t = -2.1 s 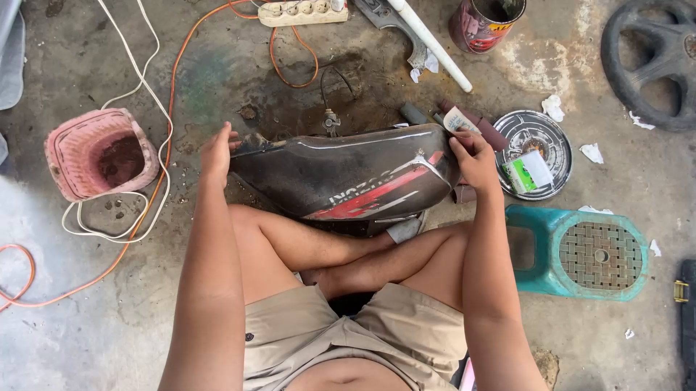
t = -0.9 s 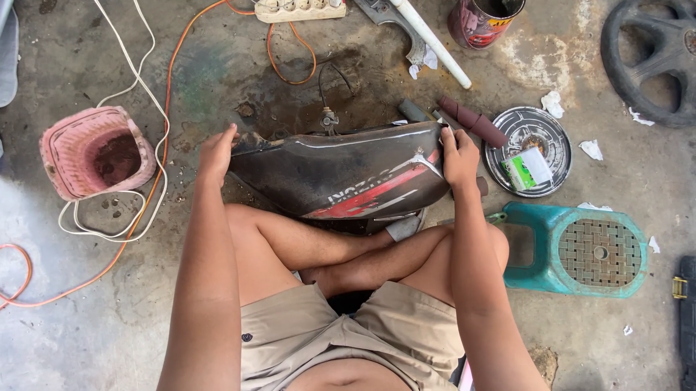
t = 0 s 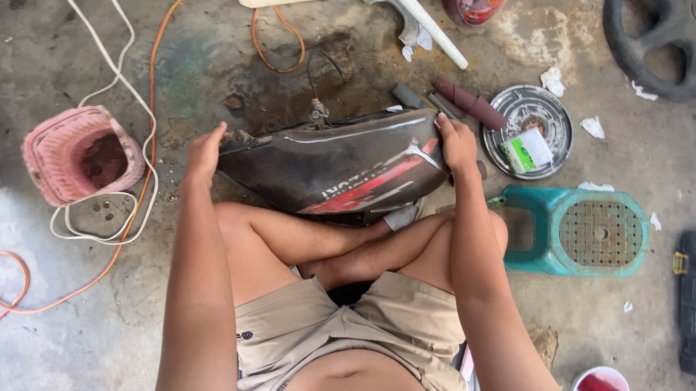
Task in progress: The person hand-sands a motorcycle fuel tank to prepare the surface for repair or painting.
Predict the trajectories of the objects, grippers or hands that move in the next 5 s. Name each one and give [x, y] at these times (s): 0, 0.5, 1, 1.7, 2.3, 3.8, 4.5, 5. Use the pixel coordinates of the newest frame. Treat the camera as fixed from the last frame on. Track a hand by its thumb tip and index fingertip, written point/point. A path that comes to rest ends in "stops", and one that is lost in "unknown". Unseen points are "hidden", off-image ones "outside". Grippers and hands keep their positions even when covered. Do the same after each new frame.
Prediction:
black Suzuki motorcycle fuel tank: [344, 165] [342, 163] [366, 156] [373, 158] [375, 157] [385, 147] stops
folded sandpaper sheet: hidden hidden hidden hidden [402, 101] [293, 151] [313, 137] [333, 134]
left hand: [224, 122]/[225, 135] [215, 121]/[228, 141] [249, 149]/[259, 162] [274, 156]/[276, 160] [284, 159]/[282, 159] [257, 146]/[276, 146] [223, 136]/[272, 137] [243, 137]/[274, 147]
right hand: [440, 113]/[435, 122] [432, 103]/[432, 112] [441, 78]/[445, 89] [454, 76]/[458, 83] [391, 142]/[382, 111] [287, 188]/[276, 160] [290, 176]/[297, 140] [315, 164]/[316, 137]

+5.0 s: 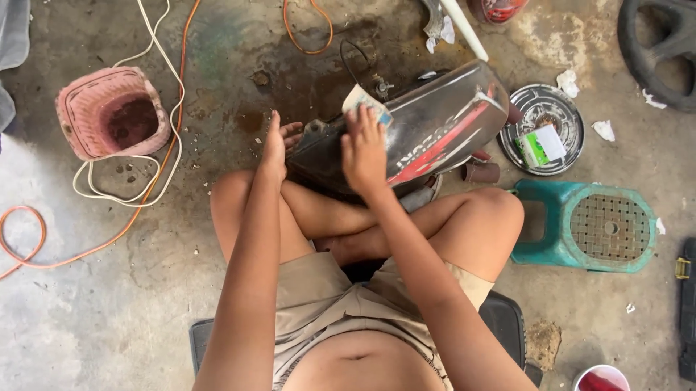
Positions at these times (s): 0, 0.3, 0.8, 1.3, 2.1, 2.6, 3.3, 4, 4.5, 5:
folded sandpaper sheet: [364, 108] [362, 107] [347, 129] [339, 124] [351, 113] [344, 109] [331, 136] [357, 119] [352, 121] [338, 135]
left hand: [273, 110]/[300, 125] [283, 114]/[302, 128] [283, 114]/[304, 128] [287, 115]/[304, 129] [276, 113]/[301, 124] [278, 111]/[300, 124] stops
right hand: [344, 137]/[348, 110] [345, 140]/[345, 115] [336, 158]/[329, 141] [312, 153]/[329, 110] [334, 134]/[337, 103] [327, 137]/[327, 102] [316, 163]/[315, 128] [336, 142]/[348, 107] [337, 146]/[344, 111] [325, 163]/[327, 127]

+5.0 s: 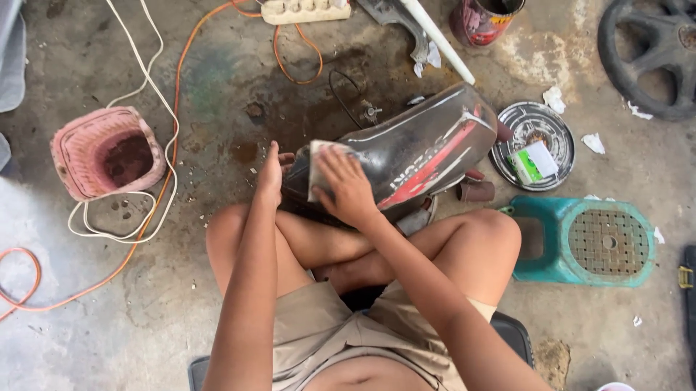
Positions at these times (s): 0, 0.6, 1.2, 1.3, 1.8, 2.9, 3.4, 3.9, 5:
folded sandpaper sheet: [327, 163] [330, 157] [337, 154] [316, 175] [321, 171] [315, 174] [317, 169] [329, 156] [331, 154]
right hand: [316, 190]/[316, 156] [316, 185]/[320, 151] [318, 182]/[320, 150] [303, 203]/[299, 171] [306, 200]/[304, 166] [305, 203]/[299, 170] [307, 196]/[305, 163] [314, 178]/[321, 147] [318, 181]/[320, 150]

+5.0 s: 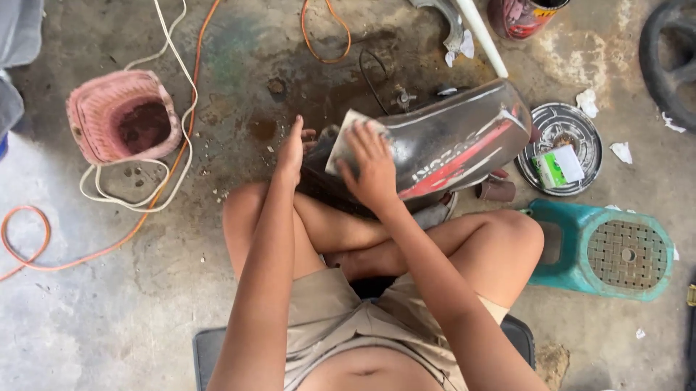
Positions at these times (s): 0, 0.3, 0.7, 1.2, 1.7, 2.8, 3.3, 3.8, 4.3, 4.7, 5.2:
folded sandpaper sheet: [356, 136] [368, 130] [344, 146] [363, 132] [373, 132] [362, 143] [362, 145] [358, 144] [373, 134] [356, 145] [358, 143]
right hand: [339, 163]/[345, 131] [352, 151]/[362, 122] [331, 176]/[332, 142] [345, 158]/[355, 125] [349, 158]/[364, 125] [333, 181]/[346, 136] [331, 191]/[342, 141] [323, 199]/[339, 138] [336, 169]/[363, 121] [326, 192]/[343, 134] [325, 192]/[344, 132]

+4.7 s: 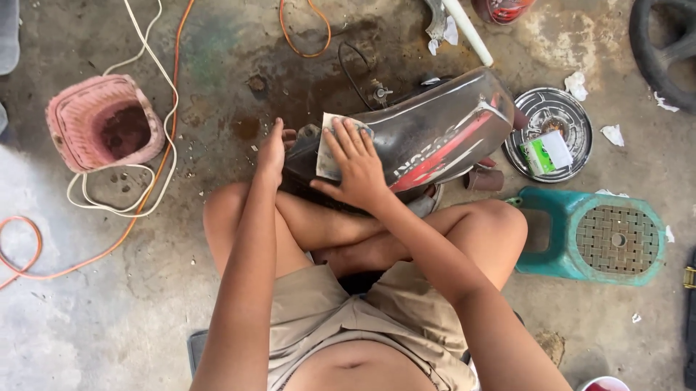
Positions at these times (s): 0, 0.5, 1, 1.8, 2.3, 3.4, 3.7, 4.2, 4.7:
folded sandpaper sheet: [339, 140] [341, 138] [346, 131] [356, 124] [353, 119] [339, 133] [350, 122] [327, 148] [352, 118]
right hand: [311, 189]/[326, 129] [310, 189]/[326, 127] [312, 189]/[327, 125] [327, 186]/[338, 120] [318, 168]/[339, 112] [309, 184]/[323, 126] [316, 171]/[335, 116] [300, 204]/[311, 143] [310, 165]/[337, 113]

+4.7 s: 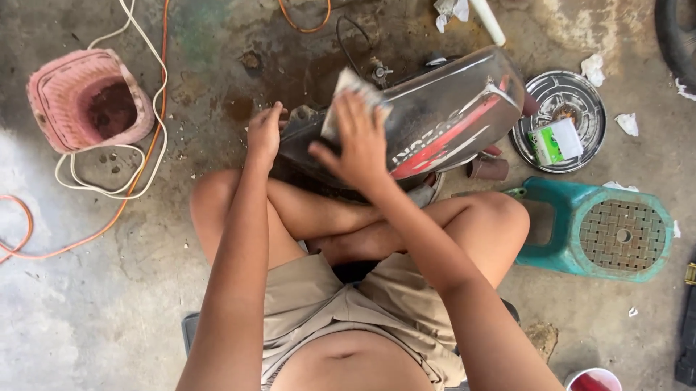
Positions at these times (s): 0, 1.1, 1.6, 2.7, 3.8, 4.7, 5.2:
folded sandpaper sheet: [352, 101] [358, 96] [338, 117] [365, 86] [346, 107] [354, 96] [340, 119]
right hand: [308, 149]/[337, 96] [311, 145]/[340, 92] [304, 168]/[320, 113] [318, 125]/[351, 80] [304, 156]/[330, 105] [315, 134]/[338, 93] [303, 163]/[324, 116]

